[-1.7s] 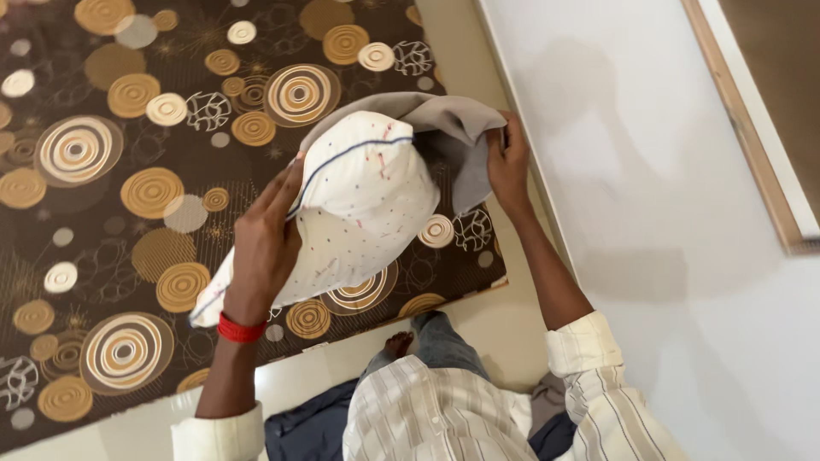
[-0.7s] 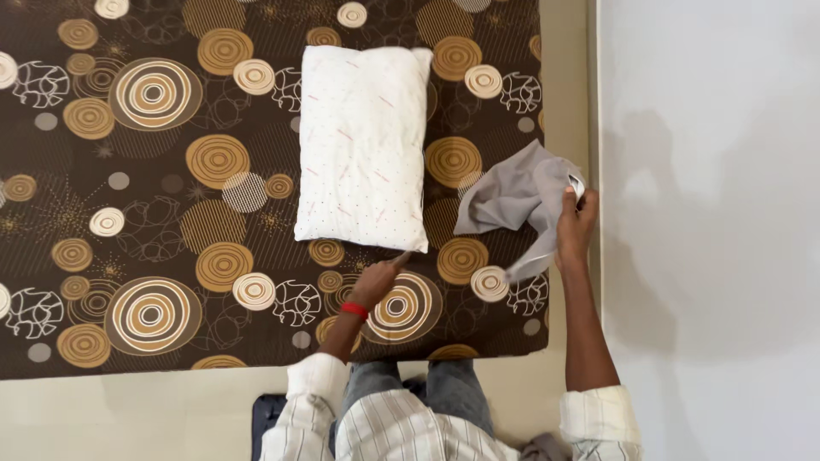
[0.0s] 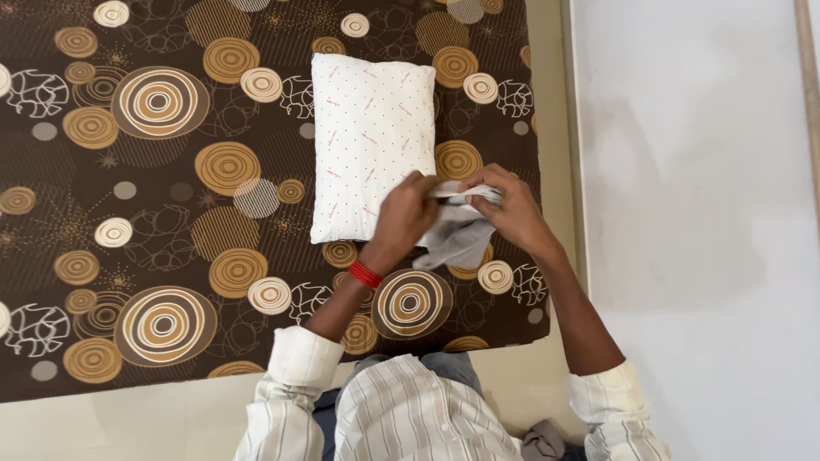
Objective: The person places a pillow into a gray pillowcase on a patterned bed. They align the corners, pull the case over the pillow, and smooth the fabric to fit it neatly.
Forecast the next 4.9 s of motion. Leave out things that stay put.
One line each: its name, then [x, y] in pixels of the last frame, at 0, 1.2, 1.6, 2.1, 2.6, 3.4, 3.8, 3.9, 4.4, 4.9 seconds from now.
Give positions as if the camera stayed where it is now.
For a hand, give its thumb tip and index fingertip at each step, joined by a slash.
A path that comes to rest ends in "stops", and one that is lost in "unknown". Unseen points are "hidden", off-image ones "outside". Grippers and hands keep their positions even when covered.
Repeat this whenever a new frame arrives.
white dotted pillow: [372, 147] [372, 147] [372, 147] [372, 147] [372, 147] [379, 186] [381, 211] [381, 211] [381, 211] [384, 204]
gray pillowcase: [457, 230] [433, 171] [417, 213] [417, 41] [403, 38] [381, 98] [379, 103] [377, 97] [382, 79] [378, 98]
left hand: [430, 197]/[442, 182] [325, 132]/[340, 121] [339, 202]/[352, 208] [299, 22]/[302, 12] [310, 56]/[312, 45] [330, 159]/[319, 147] [321, 165]/[315, 156] [324, 145]/[318, 145] [311, 98]/[306, 93] [319, 131]/[316, 126]
right hand: [473, 199]/[465, 183] [557, 152]/[536, 130] [528, 239]/[503, 231] outside [460, 67]/[466, 40] [436, 160]/[447, 145] [444, 158]/[444, 138] [444, 137]/[444, 123] [450, 101]/[455, 91] [439, 141]/[436, 129]

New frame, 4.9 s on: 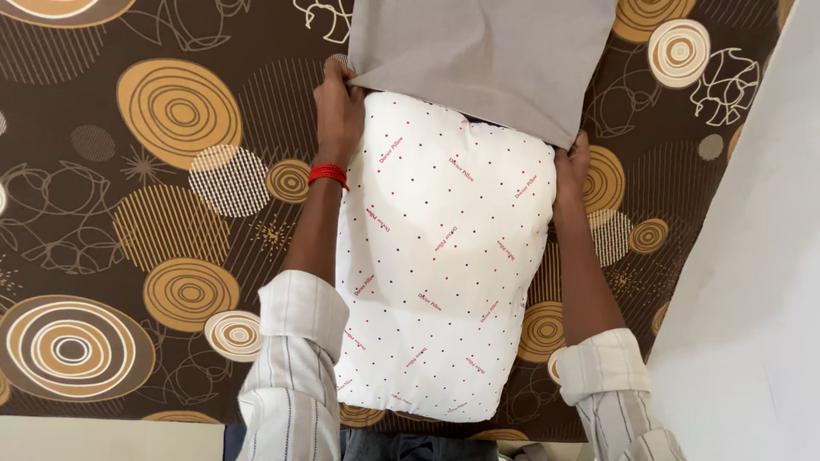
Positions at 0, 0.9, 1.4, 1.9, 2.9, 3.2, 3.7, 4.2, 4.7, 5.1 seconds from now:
white dotted pillow: [442, 250] [441, 258] [438, 258] [437, 259] [434, 259] [441, 258] [433, 255] [427, 260] [424, 264] [433, 270]
gray pillowcase: [480, 45] [478, 60] [478, 67] [482, 66] [461, 75] [472, 78] [473, 78] [472, 72] [463, 70] [466, 60]
left hand: [356, 86]/[352, 77] [355, 110]/[352, 102] [360, 102]/[355, 104] [353, 111]/[351, 90] [345, 126]/[341, 119] [366, 136]/[360, 143] [347, 136]/[346, 118] [348, 120]/[343, 105] [337, 122]/[325, 102] [336, 117]/[332, 93]
right hand: [559, 148]/[562, 125] [546, 163]/[535, 156] [577, 168]/[568, 166] [561, 181]/[567, 163] [530, 169]/[528, 163] [535, 170]/[531, 168] [545, 164]/[551, 150] [550, 166]/[552, 151] [531, 176]/[539, 154] [527, 167]/[535, 157]

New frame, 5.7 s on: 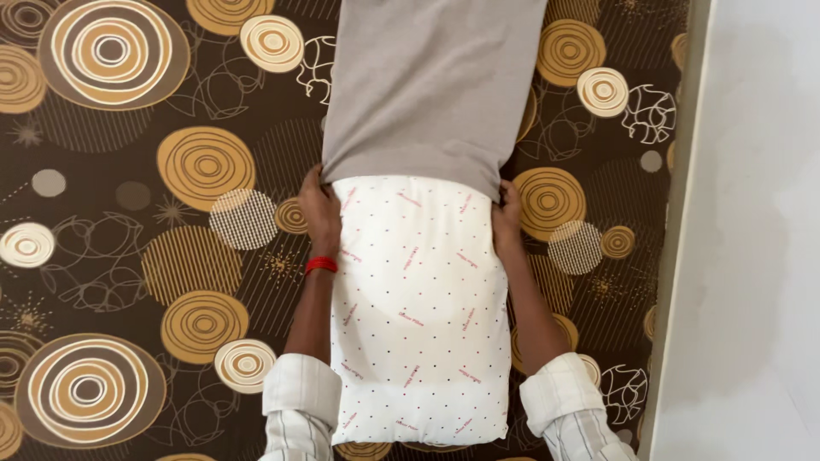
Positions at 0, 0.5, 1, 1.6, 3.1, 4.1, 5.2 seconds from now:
gray pillowcase: [429, 77] [427, 85] [425, 85] [415, 88] [420, 97] [419, 103] [418, 96]
left hand: [324, 183]/[319, 165] [319, 189]/[319, 169] [330, 186]/[323, 176] [320, 209]/[311, 193] [488, 216]/[494, 206] [501, 226]/[509, 215] [328, 207]/[323, 178]
right hand: [486, 198]/[493, 180] [488, 203]/[495, 190] [451, 220]/[445, 200] [364, 213]/[378, 184] [450, 240]/[458, 221] [473, 235]/[481, 223] [380, 245]/[390, 211]

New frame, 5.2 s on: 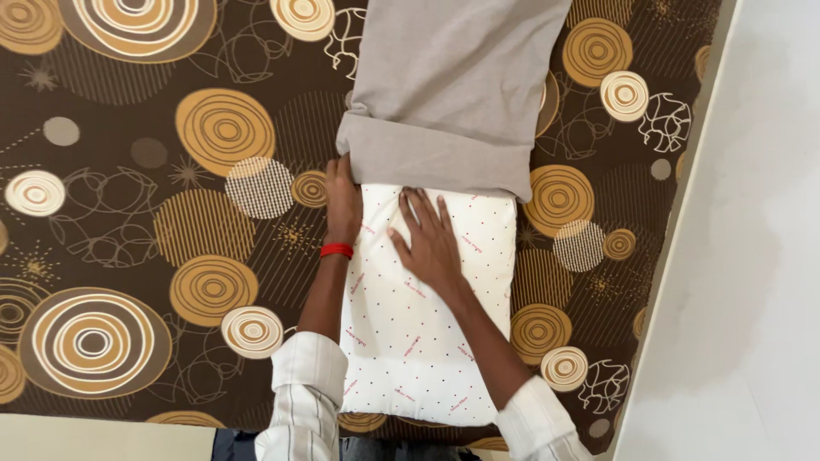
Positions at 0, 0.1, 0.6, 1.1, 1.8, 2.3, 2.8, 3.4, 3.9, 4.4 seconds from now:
gray pillowcase: [451, 83] [451, 83] [449, 78] [453, 83] [451, 87] [452, 84] [452, 89] [443, 99] [442, 92] [436, 86]
left hand: [348, 186]/[346, 157] [343, 200]/[338, 173] [355, 202]/[356, 155] [445, 218]/[455, 194] [440, 219]/[450, 195] [458, 202]/[455, 178] [464, 228]/[478, 203] [438, 200]/[454, 178] [350, 191]/[341, 170] [340, 217]/[340, 207]
right hand: [400, 229]/[412, 196] [392, 220]/[404, 194] [453, 198]/[462, 186] [525, 197]/[526, 206] [524, 203]/[527, 188] [528, 191]/[528, 179] [521, 204]/[520, 193] [512, 211]/[511, 201] [391, 240]/[395, 207] [387, 211]/[395, 212]

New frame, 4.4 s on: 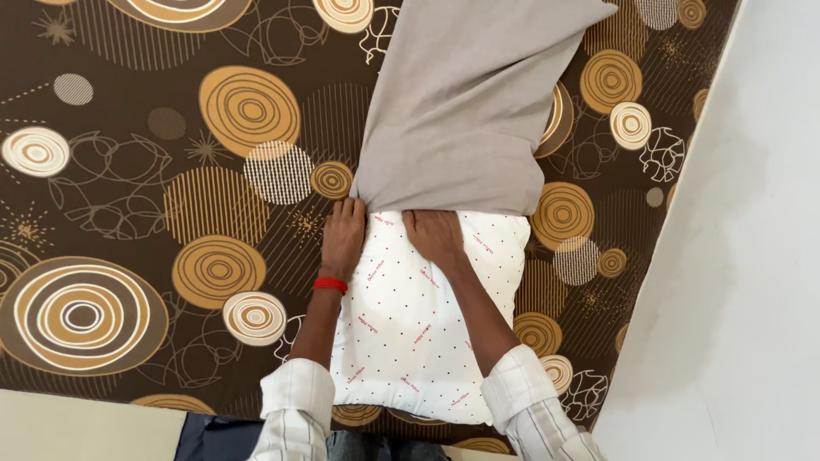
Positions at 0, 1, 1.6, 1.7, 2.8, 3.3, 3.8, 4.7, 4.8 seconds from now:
left hand: [357, 211]/[357, 201] [385, 212]/[397, 173] [371, 214]/[376, 191] [371, 211]/[375, 188] [420, 227]/[441, 201] [516, 245]/[526, 233] [495, 247]/[513, 232] [361, 217]/[358, 204] [363, 219]/[359, 208]
right hand: [406, 210]/[411, 211] [521, 216]/[536, 209] [511, 242]/[517, 234] [515, 238]/[523, 227] [497, 228]/[505, 217] [502, 256]/[508, 244] [486, 251]/[496, 240] [405, 219]/[409, 218] [409, 219]/[412, 219]

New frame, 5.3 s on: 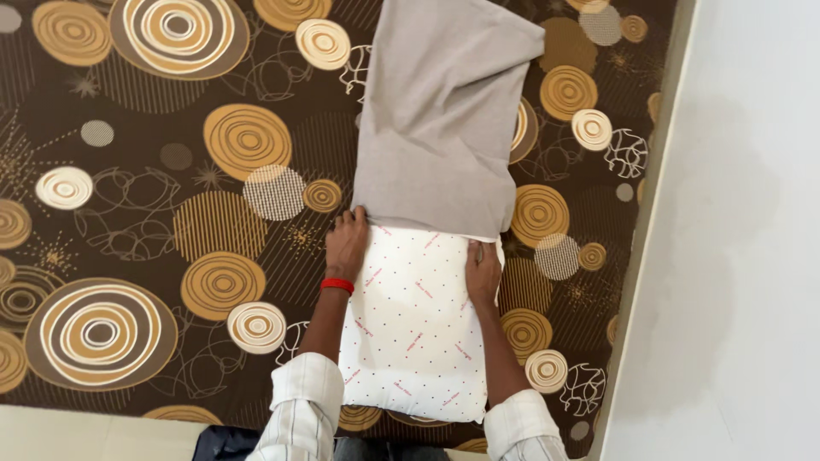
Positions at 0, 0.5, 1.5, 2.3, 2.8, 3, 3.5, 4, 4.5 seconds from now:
gray pillowcase: [445, 113] [448, 112] [438, 119] [444, 120] [441, 122] [434, 127] [443, 120] [440, 124] [438, 128]
left hand: [357, 225]/[355, 213] [362, 223]/[365, 213] [351, 211]/[352, 204] [356, 226]/[351, 215] [372, 230]/[367, 223] [349, 248]/[349, 236] [483, 252]/[495, 236] [473, 232]/[484, 222] [356, 223]/[352, 203]
right hand: [473, 240]/[476, 233] [493, 227]/[506, 221] [501, 221]/[497, 214] [494, 240]/[503, 224] [401, 252]/[411, 227] [400, 247]/[407, 236] [484, 247]/[496, 236] [496, 234]/[520, 218] [493, 238]/[496, 226]

